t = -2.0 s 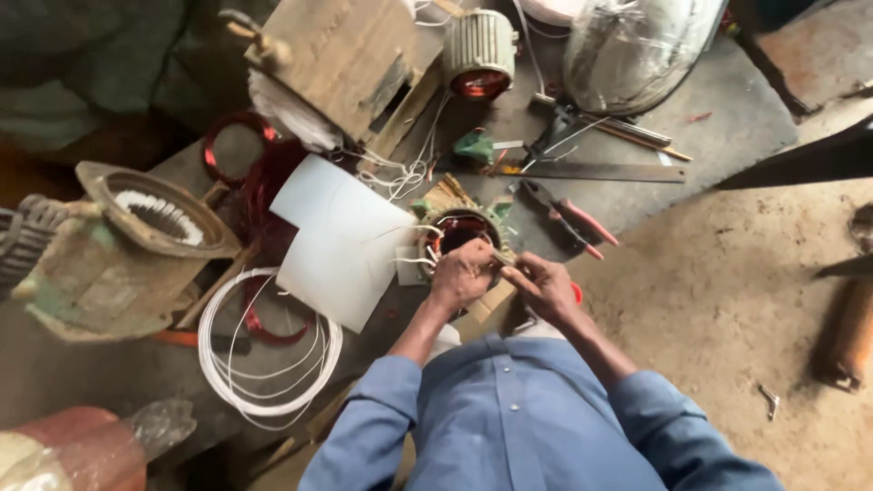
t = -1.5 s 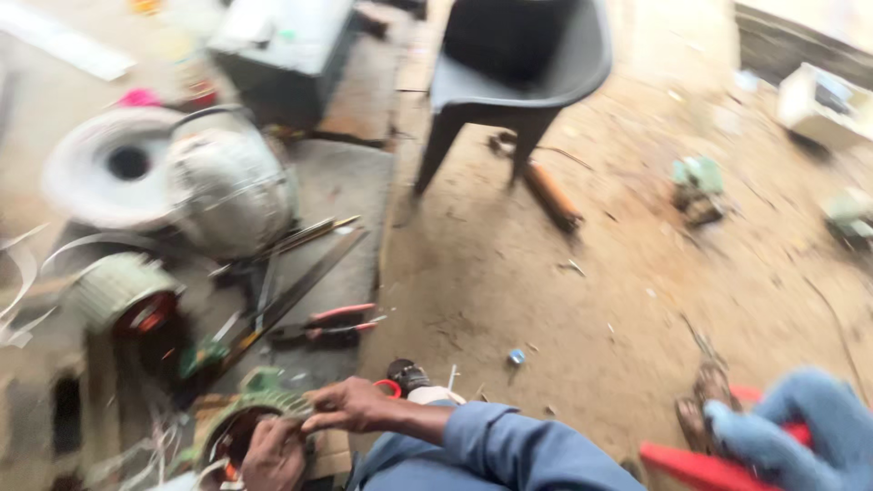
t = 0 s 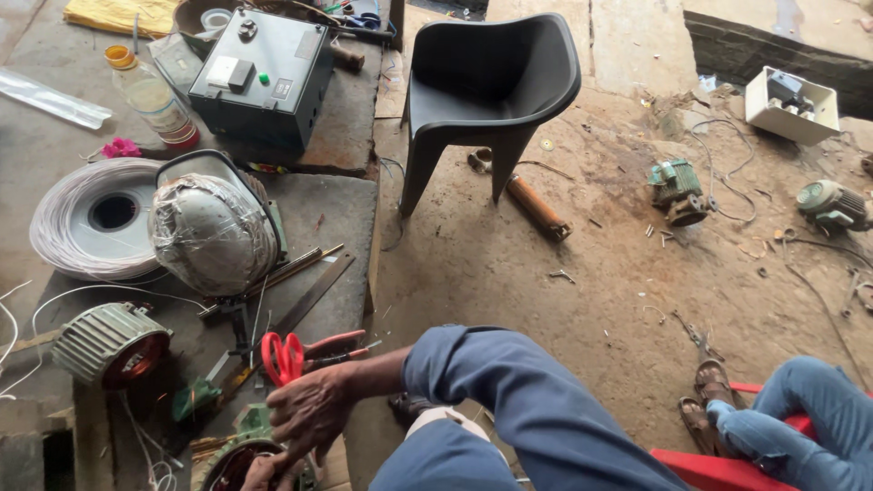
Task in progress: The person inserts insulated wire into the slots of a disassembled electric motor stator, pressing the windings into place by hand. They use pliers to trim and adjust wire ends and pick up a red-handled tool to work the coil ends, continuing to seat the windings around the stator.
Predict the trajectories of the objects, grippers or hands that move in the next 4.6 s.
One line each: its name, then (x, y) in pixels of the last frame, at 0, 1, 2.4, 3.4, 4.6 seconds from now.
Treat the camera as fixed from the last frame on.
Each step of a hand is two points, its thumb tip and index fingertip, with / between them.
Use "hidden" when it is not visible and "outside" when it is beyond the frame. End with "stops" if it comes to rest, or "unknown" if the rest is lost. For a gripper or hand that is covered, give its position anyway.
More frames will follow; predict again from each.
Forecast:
red-handled scissors: (284, 374) (390, 463) (302, 362) (399, 377) (412, 443)
left hand: (279, 426)/(307, 417) (313, 435)/(308, 421) (314, 441)/(311, 425) (309, 448)/(310, 437) (320, 450)/(316, 441)
right hand: (321, 465)/(275, 463) (316, 421)/(338, 439) (323, 466)/(299, 441) (326, 427)/(324, 410) (351, 423)/(347, 424)

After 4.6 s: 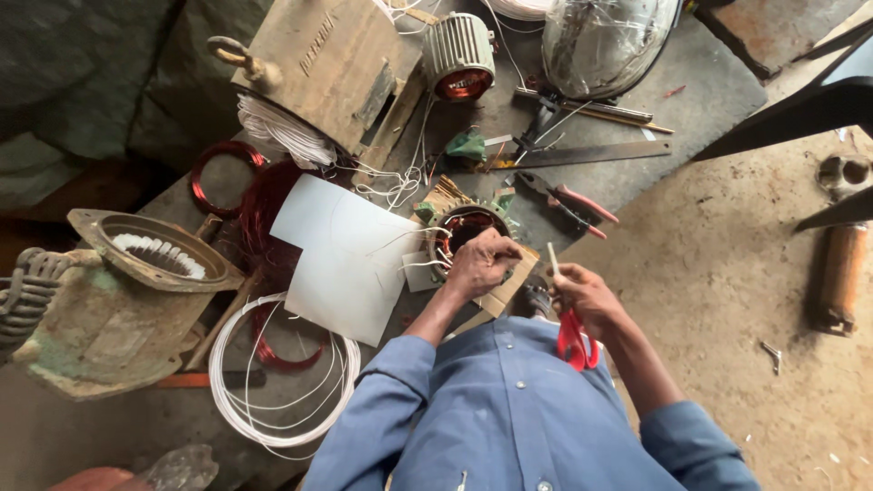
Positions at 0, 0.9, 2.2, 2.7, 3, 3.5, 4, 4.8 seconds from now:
red-handled scissors: (572, 325) (591, 269) (538, 322) (585, 263) (586, 227) (566, 211) (517, 313) (556, 278)
left hand: (519, 261)/(521, 253) (513, 253)/(518, 243) (520, 248)/(526, 239) (514, 256)/(521, 245) (507, 253)/(512, 242) stops
right hand: (549, 267)/(540, 265) (516, 270)/(533, 257) (533, 237)/(514, 265) (511, 261)/(527, 249) (509, 280)/(521, 250) (503, 271)/(511, 240) (512, 231)/(503, 268) (516, 252)/(520, 247)

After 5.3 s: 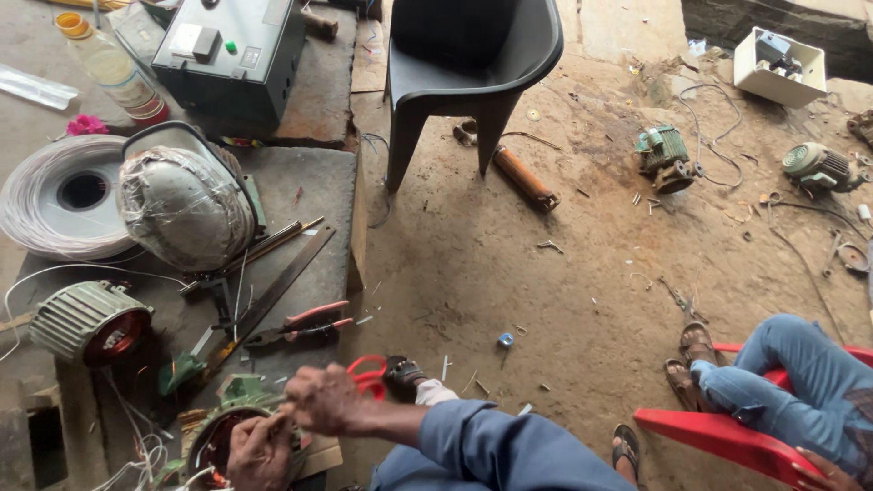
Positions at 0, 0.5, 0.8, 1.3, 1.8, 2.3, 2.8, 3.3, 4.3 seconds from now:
red-handled scissors: (353, 382) (380, 448) (353, 397) (316, 339) (306, 334) (369, 441) (354, 346) (334, 317) (345, 371)
left hand: (292, 414)/(283, 404) (296, 417)/(289, 408) (288, 418)/(286, 410) (290, 425)/(290, 418) (298, 423)/(296, 415) (307, 413)/(302, 407) stops
right hand: (282, 413)/(296, 403) (309, 407)/(326, 421) (285, 432)/(280, 412) (304, 432)/(292, 409) (313, 427)/(300, 406) (310, 400)/(329, 417) (334, 409)/(325, 392) (341, 400)/(332, 379) (304, 403)/(314, 390)

